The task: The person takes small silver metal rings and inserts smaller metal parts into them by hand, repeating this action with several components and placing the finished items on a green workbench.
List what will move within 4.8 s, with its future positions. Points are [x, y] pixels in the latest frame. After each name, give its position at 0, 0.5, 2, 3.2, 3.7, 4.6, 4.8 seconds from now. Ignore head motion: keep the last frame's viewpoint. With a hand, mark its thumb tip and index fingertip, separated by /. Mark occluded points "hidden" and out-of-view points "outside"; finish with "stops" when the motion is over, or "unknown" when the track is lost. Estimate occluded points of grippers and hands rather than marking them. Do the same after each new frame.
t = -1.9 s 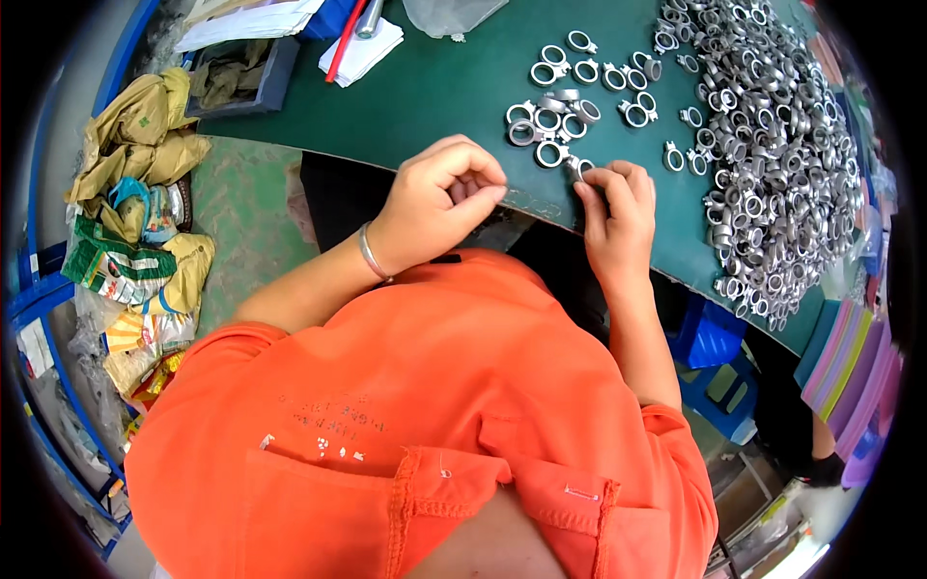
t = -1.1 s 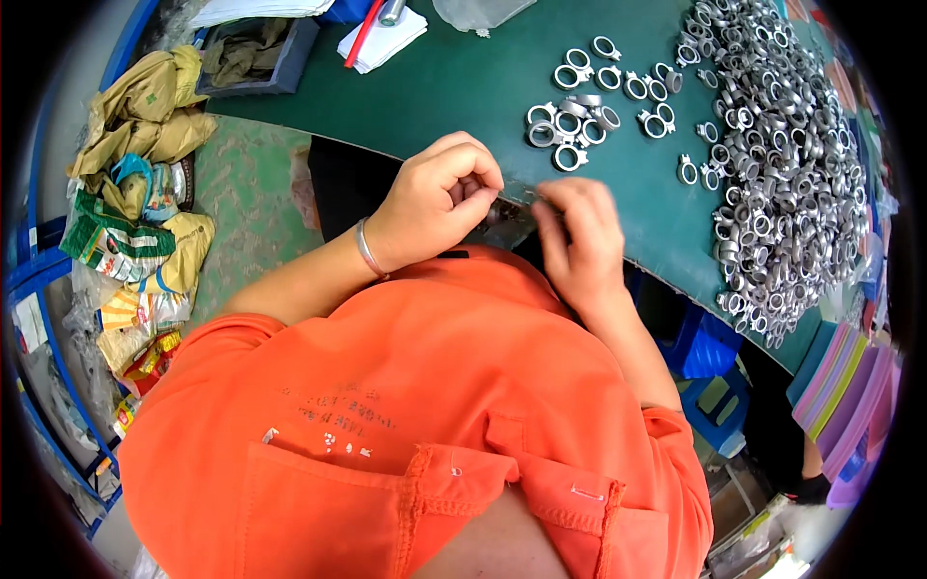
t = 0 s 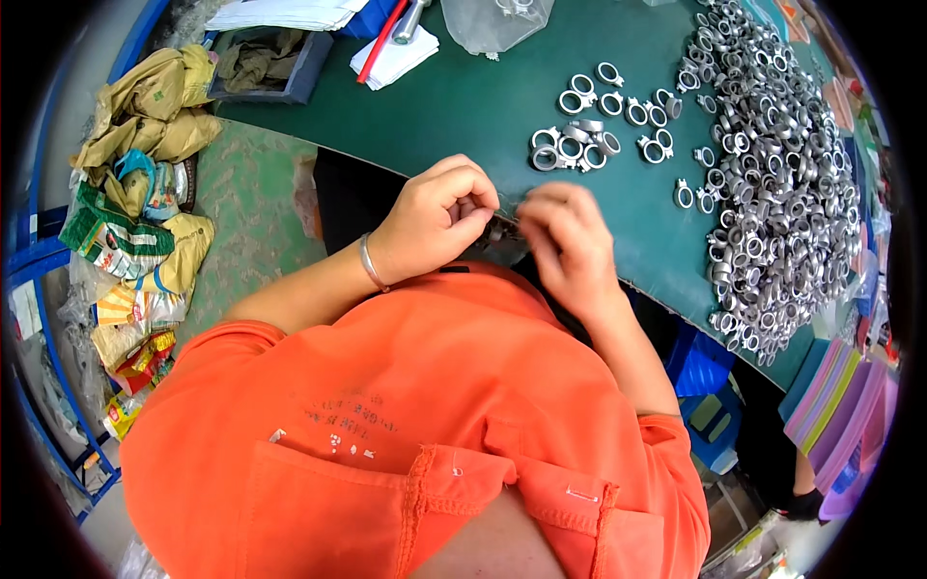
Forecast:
silver metal ring: [545, 158] [537, 196] hidden hidden hidden hidden hidden
silver metal ring: [594, 156] [594, 156] [594, 156] [573, 184] [552, 225] hidden hidden
silver metal ring: [577, 133] [577, 133] [577, 133] [577, 133] [577, 133] [574, 144] [556, 186]
left hand: [487, 212]/[488, 209] [528, 211]/[531, 199] [512, 210]/[518, 205] [514, 226]/[525, 204] [530, 229]/[543, 205] [508, 234]/[517, 220] [523, 210]/[527, 199]
right hand: [529, 223]/[527, 206] [546, 195]/[547, 181] [602, 163]/[609, 155] [572, 200]/[580, 192] [554, 243]/[573, 219] [569, 157]/[579, 154] [553, 206]/[561, 195]

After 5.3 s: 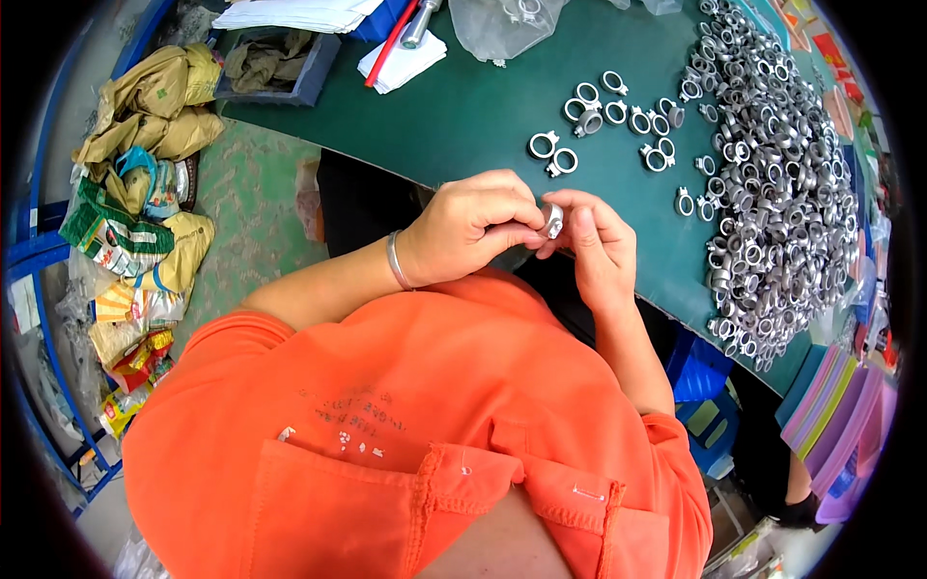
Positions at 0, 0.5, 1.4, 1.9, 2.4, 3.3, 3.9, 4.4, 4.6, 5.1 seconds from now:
silver metal ring: [542, 145] [542, 145] [542, 145] [542, 145] [536, 183] hidden hidden hidden hidden hidden
silver metal ring: [565, 161] [565, 161] [552, 223] [515, 252] hidden hidden hidden hidden hidden hidden
silver metal ring: [589, 123] [589, 123] [589, 123] [589, 123] [589, 123] [590, 156] [590, 178] [560, 212] [564, 226] [540, 245]
silver metal ring: [575, 110] [575, 110] [575, 110] [575, 110] [575, 110] [574, 110] [564, 182] stops
left hand: [531, 234]/[536, 226] [498, 220]/[497, 215] [524, 227]/[533, 213] [492, 249]/[501, 241] [507, 210]/[512, 203] [500, 211]/[500, 205] [522, 214]/[522, 206] [554, 226]/[559, 217] [544, 241]/[550, 230] [516, 218]/[518, 209]
right hand: [570, 209]/[549, 194] [570, 197]/[560, 179] [550, 243]/[573, 222] [520, 263]/[527, 245] [539, 203]/[549, 196] [564, 123]/[573, 88] [589, 189]/[597, 171] [569, 225]/[580, 216] [582, 220]/[565, 199] [539, 264]/[551, 244]

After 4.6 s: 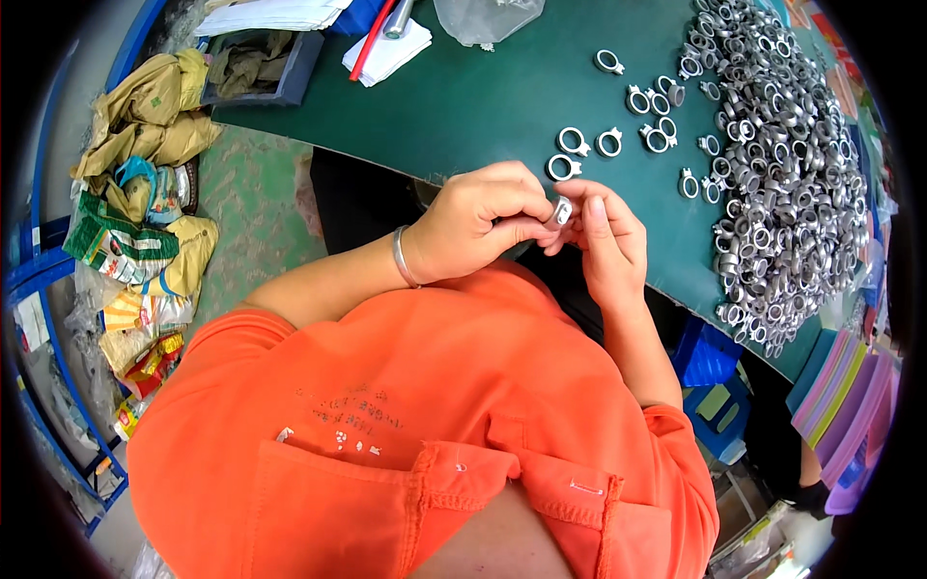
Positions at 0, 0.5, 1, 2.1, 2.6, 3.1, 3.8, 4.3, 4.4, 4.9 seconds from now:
silver metal ring: [561, 213] [536, 234] hidden hidden hidden hidden hidden hidden hidden hidden
silver metal ring: [559, 168] [559, 168] [550, 179] [498, 233] hidden hidden hidden hidden hidden hidden
silver metal ring: [571, 140] [571, 140] [571, 140] [571, 140] [533, 188] [520, 231] hidden hidden hidden hidden
silver metal ring: [608, 143] [608, 143] [608, 143] [608, 143] [608, 143] [608, 143] [558, 186] [561, 197] stops
left hand: [541, 229]/[547, 217] [511, 206]/[512, 197] [510, 196]/[512, 190] [492, 195]/[486, 187] [524, 209]/[530, 192] [500, 211]/[502, 209] [538, 196]/[543, 193] [538, 185]/[548, 205] [538, 187]/[549, 205] [537, 198]/[548, 205]
right hand: [581, 206]/[562, 184] [537, 253]/[548, 232] [548, 195]/[558, 189] [546, 210]/[546, 195] [534, 210]/[533, 201] [526, 240]/[529, 219] [555, 209]/[577, 192] [545, 219]/[603, 208] [543, 221]/[602, 210] [544, 220]/[595, 216]

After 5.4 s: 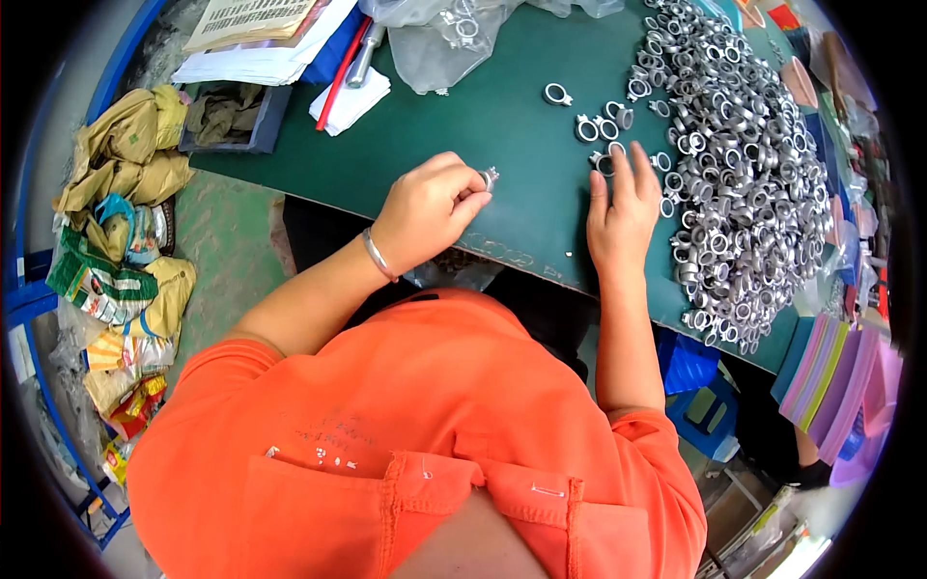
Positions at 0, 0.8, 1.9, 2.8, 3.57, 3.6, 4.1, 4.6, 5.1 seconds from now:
silver metal ring: [556, 94] [556, 94] [556, 94] [556, 94] [556, 94] [556, 94] [556, 94] [556, 120] [566, 146]
silver metal ring: [604, 165] [538, 207] [523, 208] hidden hidden hidden hidden hidden hidden
silver metal ring: [607, 129] [607, 129] [607, 129] [607, 129] [571, 177] [572, 179] [541, 187] stops
silver metal ring: [614, 110] [614, 110] [614, 110] [614, 110] [584, 158] [584, 159] [540, 155] stops
left hand: [482, 194]/[477, 190] [507, 220]/[511, 216] [495, 213]/[496, 193] [463, 188]/[461, 183] [457, 187]/[458, 181] [457, 186]/[458, 181] [465, 184]/[465, 180] [471, 184]/[471, 180] [502, 201]/[492, 195]
right hand: [600, 173]/[617, 149] [543, 212]/[557, 208] [529, 215]/[528, 199] outside [574, 167]/[589, 141] [586, 164]/[607, 141] [587, 165]/[587, 145] [564, 124]/[570, 115] [580, 198]/[579, 174]

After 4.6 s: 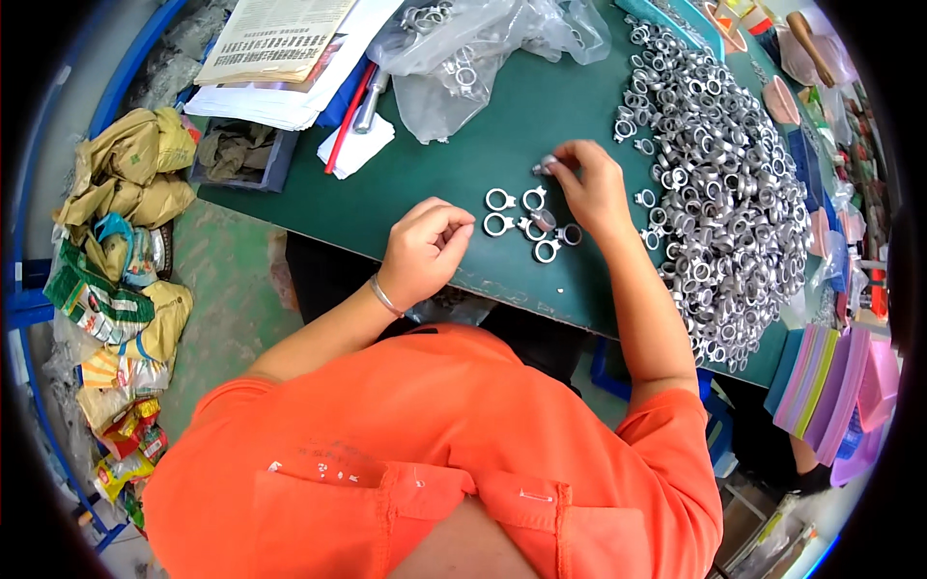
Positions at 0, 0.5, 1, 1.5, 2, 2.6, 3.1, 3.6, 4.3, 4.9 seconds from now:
silver metal ring: [546, 165] [555, 190] [564, 220] [515, 266] [511, 276] [478, 305] hidden hidden hidden hidden
silver metal ring: [546, 250] [546, 250] [546, 250] [546, 250] [546, 250] [546, 250] [523, 272] [510, 286] hidden hidden
silver metal ring: [543, 219] [543, 219] [543, 219] [543, 219] [543, 219] [543, 219] [543, 219] [543, 219] [546, 216] [504, 275]
left hand: [468, 226]/[468, 222] [497, 241]/[488, 236] [500, 242]/[498, 232] [511, 261]/[508, 260] [500, 283]/[512, 261] [455, 274]/[461, 262] [495, 290]/[501, 279] [493, 287]/[504, 282] [464, 284]/[472, 275] [485, 270]/[495, 262]
right hand: [553, 165]/[559, 157] [569, 236]/[568, 214] [567, 229]/[574, 206] [521, 266]/[547, 234] [532, 271]/[517, 251] [494, 316]/[491, 308] [522, 285]/[530, 278] [517, 299]/[531, 276] [546, 228]/[554, 220] [506, 286]/[512, 274]

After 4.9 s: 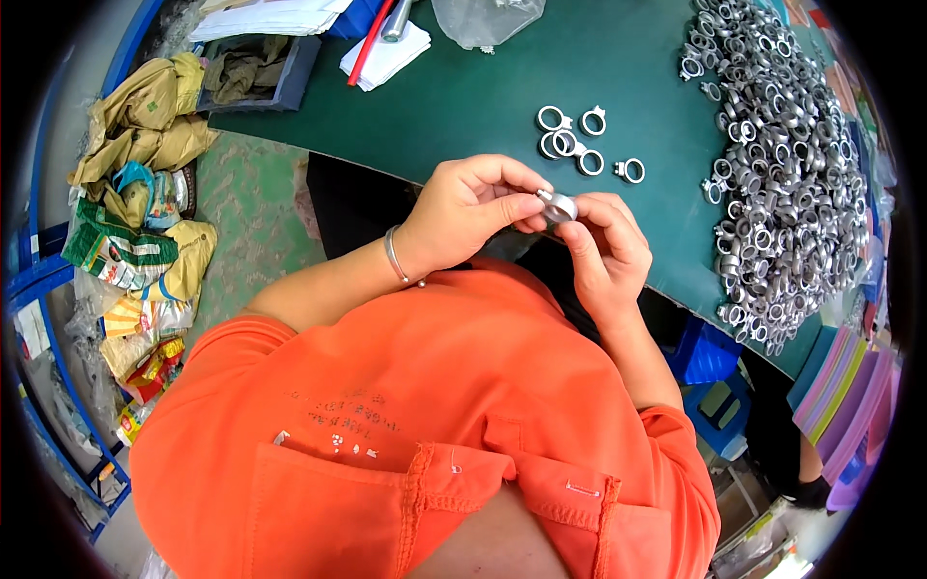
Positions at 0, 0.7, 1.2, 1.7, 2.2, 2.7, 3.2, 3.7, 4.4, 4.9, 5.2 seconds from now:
silver metal ring: [563, 142] [563, 142] [563, 142] [563, 142] [563, 142] [563, 142] [563, 142] [563, 142] [563, 173] [550, 203] [558, 207]
silver metal ring: [589, 162] [589, 162] [589, 162] [589, 162] [589, 162] [589, 162] [574, 192] [580, 208] hidden hidden hidden
silver metal ring: [558, 207] [563, 213] [508, 235] hidden hidden hidden hidden hidden hidden hidden hidden
silver metal ring: [632, 171] [632, 171] [632, 171] [574, 209] [554, 125] hidden hidden hidden hidden hidden hidden
left hand: [535, 200]/[547, 191] [532, 204]/[539, 195] [491, 243]/[496, 236] [549, 195]/[561, 179] [537, 121]/[537, 100] outside [561, 198]/[566, 194] [540, 199]/[541, 190] [519, 208]/[523, 204] [531, 217]/[537, 209] [530, 193]/[540, 181]
right hand: [557, 221]/[566, 207] [554, 228]/[568, 206] [595, 216]/[605, 204] [566, 231]/[603, 211] [592, 211]/[617, 191] [606, 189]/[614, 178] [572, 212]/[578, 203] [582, 230]/[609, 194] [568, 188]/[569, 174] [544, 225]/[557, 192] [550, 222]/[574, 191]

